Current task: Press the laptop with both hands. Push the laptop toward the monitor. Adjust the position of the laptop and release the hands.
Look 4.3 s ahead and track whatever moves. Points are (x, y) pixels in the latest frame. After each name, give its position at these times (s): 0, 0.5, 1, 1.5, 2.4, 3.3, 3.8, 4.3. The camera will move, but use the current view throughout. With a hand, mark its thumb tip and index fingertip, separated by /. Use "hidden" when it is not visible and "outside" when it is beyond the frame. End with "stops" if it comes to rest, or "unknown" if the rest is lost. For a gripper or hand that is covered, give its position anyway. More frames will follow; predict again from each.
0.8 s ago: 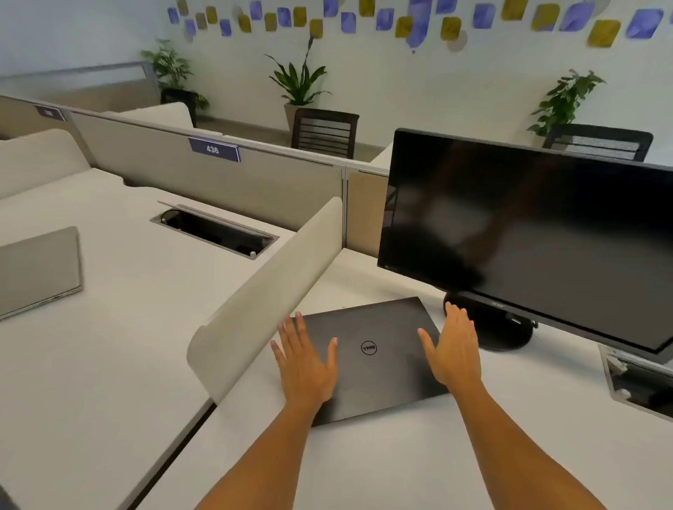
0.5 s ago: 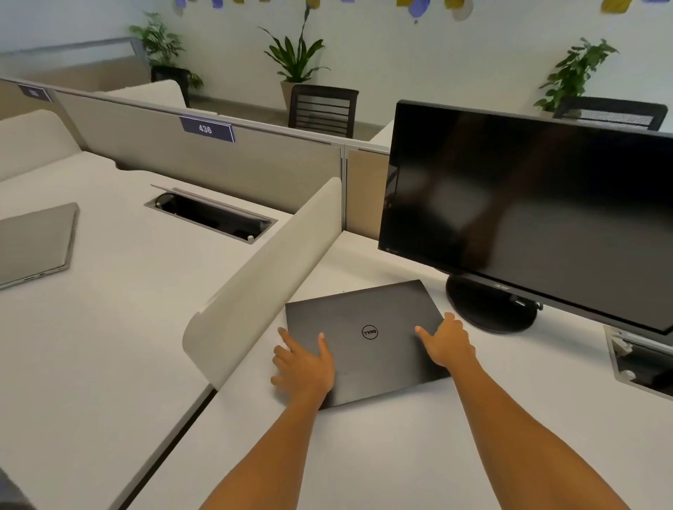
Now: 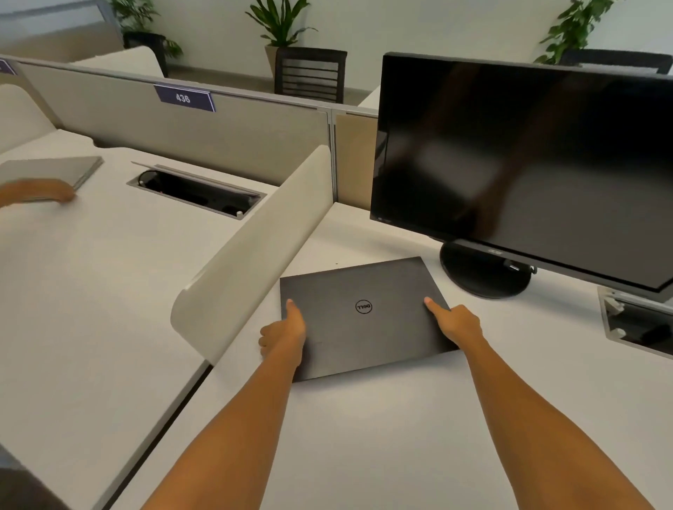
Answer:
dark gray Dell laptop: (366, 314) (397, 354) (464, 434) (470, 478) (471, 480) (469, 496) outside outside
left hand: (288, 302)/(275, 336) (320, 317)/(308, 341) (403, 409)/(365, 397) (411, 443)/(351, 399) (410, 445)/(364, 398) (404, 481)/(366, 395) (397, 500)/(360, 409) (394, 501)/(359, 411)
right hand: (427, 296)/(451, 316) (480, 343)/(488, 393) (584, 448)/outside outside (565, 501)/(598, 495) outside outside outside

